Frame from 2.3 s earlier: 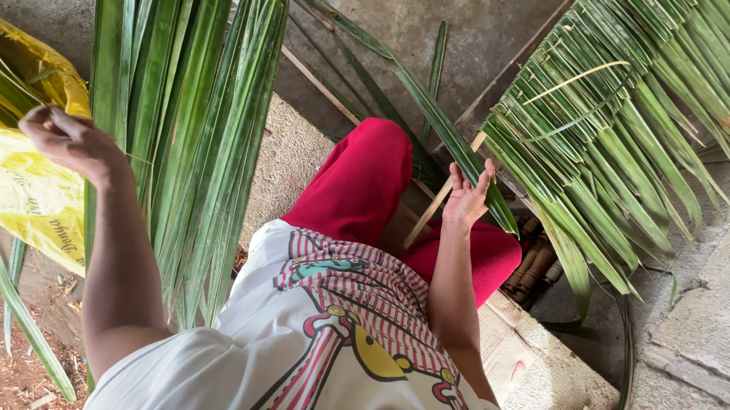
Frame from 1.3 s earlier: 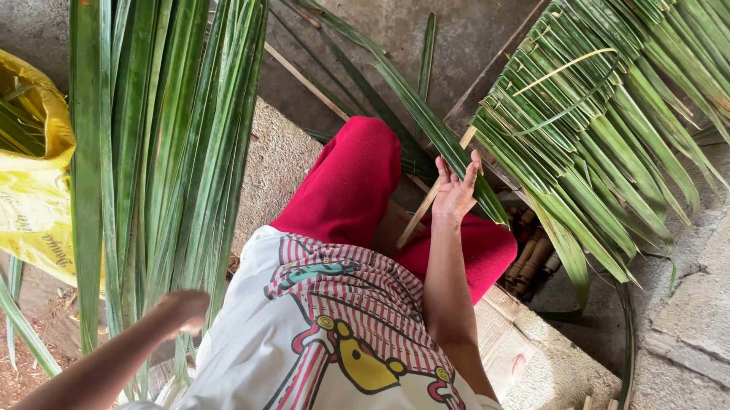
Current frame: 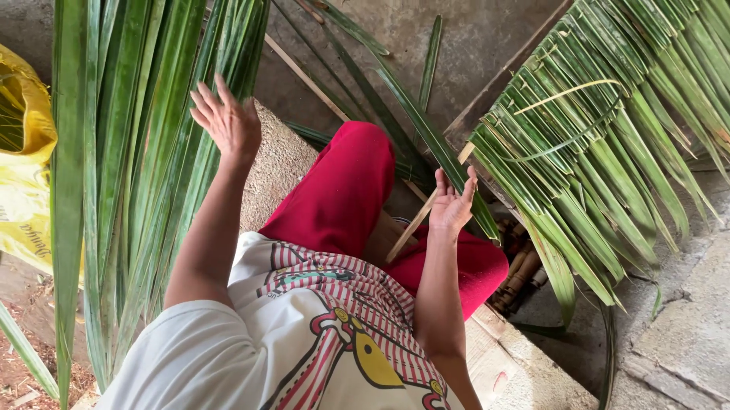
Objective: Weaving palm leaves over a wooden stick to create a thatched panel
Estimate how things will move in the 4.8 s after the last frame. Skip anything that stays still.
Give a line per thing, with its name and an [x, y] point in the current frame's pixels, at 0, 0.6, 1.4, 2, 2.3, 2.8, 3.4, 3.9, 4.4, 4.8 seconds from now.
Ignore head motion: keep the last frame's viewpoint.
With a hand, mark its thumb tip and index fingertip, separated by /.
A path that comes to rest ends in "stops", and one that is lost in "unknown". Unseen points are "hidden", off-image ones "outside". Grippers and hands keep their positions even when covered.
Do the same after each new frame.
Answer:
dark green palm leaf: [431, 137] [426, 132] [425, 124] [423, 106] [422, 105] stops
narrow palm leaf: hidden [274, 84] [292, 96] [288, 111] stops
left hand: [248, 99]/[214, 74] [268, 134]/[265, 111] [273, 127]/[247, 103] [274, 128]/[245, 104] [272, 127]/[246, 103] [272, 127]/[249, 106] [271, 127]/[249, 106] [262, 125]/[241, 106] [264, 125]/[243, 107] [253, 120]/[231, 104]

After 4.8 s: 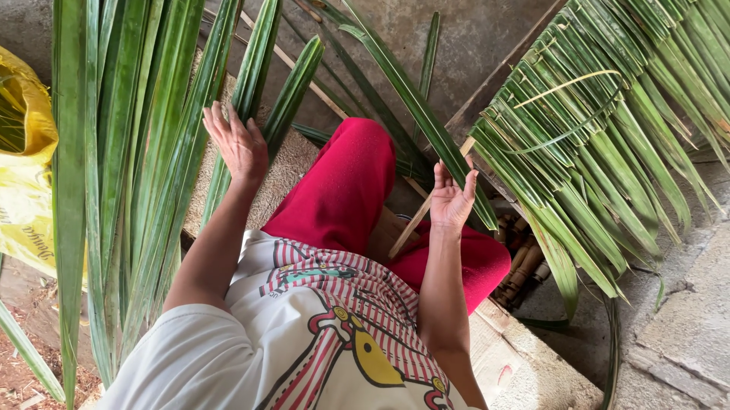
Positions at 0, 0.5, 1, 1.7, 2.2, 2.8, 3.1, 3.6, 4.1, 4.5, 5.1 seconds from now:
long green palm leaf: [167, 114] [167, 114] [167, 114] [167, 114] [167, 114] [167, 114] [150, 156] [133, 179] [175, 174] [183, 171] [205, 178]
narrow palm leaf: [198, 114] [198, 114] [198, 114] [209, 80] [263, 99] [303, 62] stops
left hand: [251, 120]/[229, 103] [252, 115]/[226, 102] [248, 112]/[231, 104] [192, 73]/[201, 87] [267, 114]/[255, 105] [177, 98]/[163, 93] [169, 101]/[154, 86] [141, 77]/[145, 72] [221, 92]/[216, 94] [220, 92]/[216, 96] [255, 110]/[248, 107]

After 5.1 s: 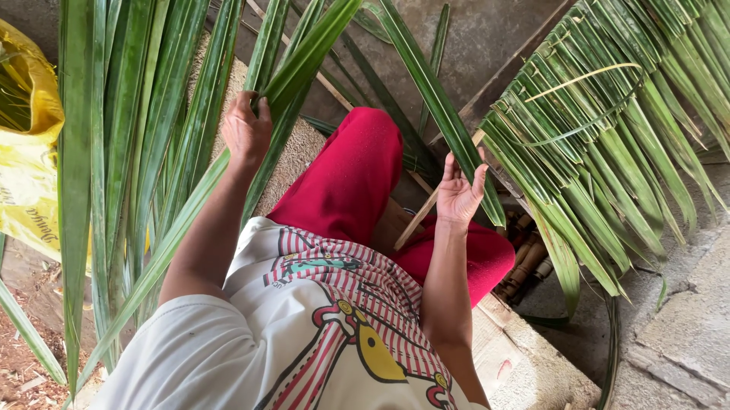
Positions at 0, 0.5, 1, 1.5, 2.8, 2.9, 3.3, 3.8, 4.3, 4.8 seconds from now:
dark green palm leaf: [435, 97] [437, 98] [582, 122] [592, 149] [702, 147] outside outside [455, 78] [434, 124] [453, 124]
long green palm leaf: [221, 165] [231, 163] [256, 145] [266, 138] [237, 144] [238, 136] [298, 39] [317, 124] [368, 151] [386, 152]
left hand: [263, 100]/[256, 96] [261, 99]/[256, 99] [287, 94]/[283, 94] [294, 95]/[292, 96] [343, 162]/[345, 162] [363, 163]/[343, 175] [434, 118]/[433, 117] [432, 195]/[433, 193] [425, 199]/[429, 192] [466, 147]/[479, 132]
right hand: [490, 164]/[483, 148] [491, 166]/[485, 150] [590, 223]/[596, 200] [580, 216]/[575, 208] [627, 252]/[623, 240] [637, 259]/[647, 249] [671, 259]/[691, 236] [545, 168]/[524, 172] [502, 177]/[493, 184] [511, 179]/[501, 186]

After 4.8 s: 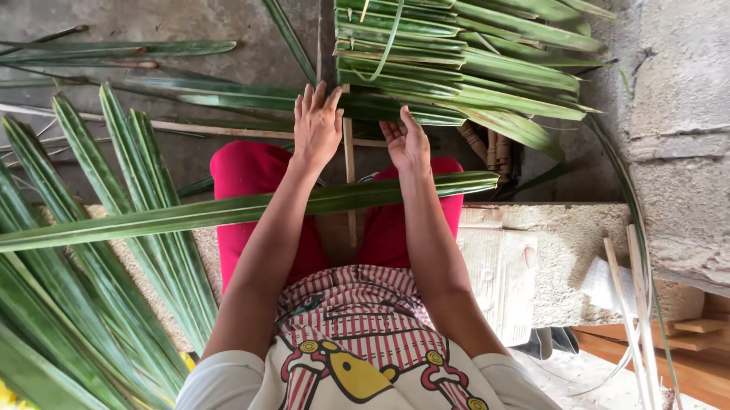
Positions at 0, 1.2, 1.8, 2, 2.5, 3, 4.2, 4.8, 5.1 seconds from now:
dark green palm leaf: [314, 100] [330, 109] [336, 105] [352, 106] [382, 107] [394, 107] [394, 93] stops
left hand: [340, 112]/[338, 91] [334, 127]/[334, 105] [326, 112]/[322, 109] [335, 108]/[325, 114] [341, 101]/[338, 111] [346, 97]/[343, 101] [344, 86]/[340, 81] stops
right hand: [404, 104]/[403, 113] [360, 104]/[361, 119] [359, 102]/[362, 116] [358, 102]/[361, 115] [357, 103]/[361, 114] [373, 101]/[366, 124] [403, 76]/[394, 96] stops

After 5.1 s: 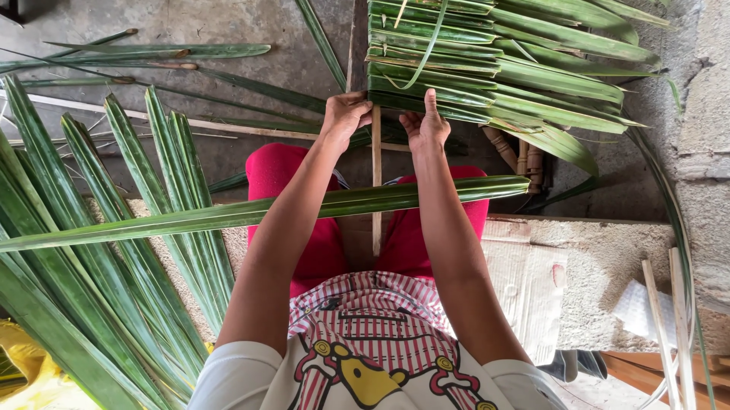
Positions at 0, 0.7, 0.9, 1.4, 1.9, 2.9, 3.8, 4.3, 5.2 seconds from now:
thin pale stitching strip: [401, 13] [401, 13] [401, 13] [401, 13] [401, 13] [401, 13] [401, 13] [411, 2] [386, 45]
left hand: [373, 101]/[369, 94] [377, 100]/[371, 93] [382, 80]/[374, 84] [383, 81]/[384, 81] [390, 78]/[389, 88] [390, 85]/[385, 91] [369, 57]/[363, 80] [382, 16]/[396, 19] [386, 65]/[381, 72]
right hand: [431, 88]/[423, 109] [431, 88]/[426, 110] [431, 87]/[424, 102] [432, 85]/[427, 102] [435, 83]/[429, 101] [414, 75]/[411, 96] [404, 75]/[420, 98] [405, 78]/[415, 99] [401, 77]/[409, 91]

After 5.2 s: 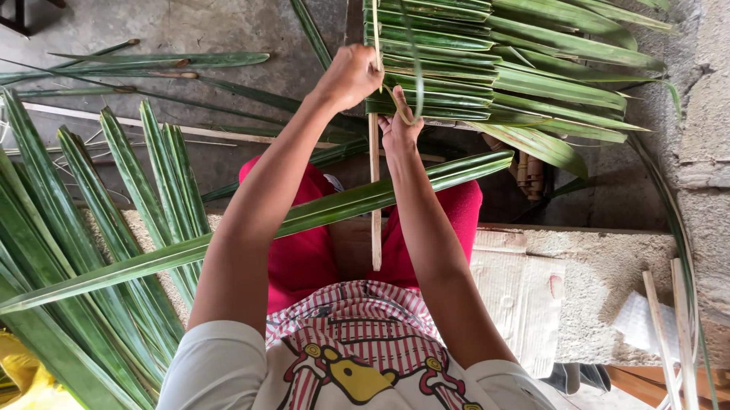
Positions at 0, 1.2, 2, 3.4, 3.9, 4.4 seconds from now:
long green palm leaf: [268, 227] [268, 227] [259, 229] [271, 132] [288, 133] [285, 134]
thin pale stitching strip: [378, 57] [396, 65] stops
left hand: [379, 75]/[375, 82] [383, 88]/[382, 91] [388, 186]/[375, 181] [375, 124]/[371, 118] [361, 117]/[356, 112] [360, 118]/[356, 113]
right hand: [395, 86]/[404, 100] [398, 84]/[397, 100] [401, 96]/[398, 107] [393, 144]/[397, 144] [401, 135]/[398, 143] [398, 132]/[396, 144]

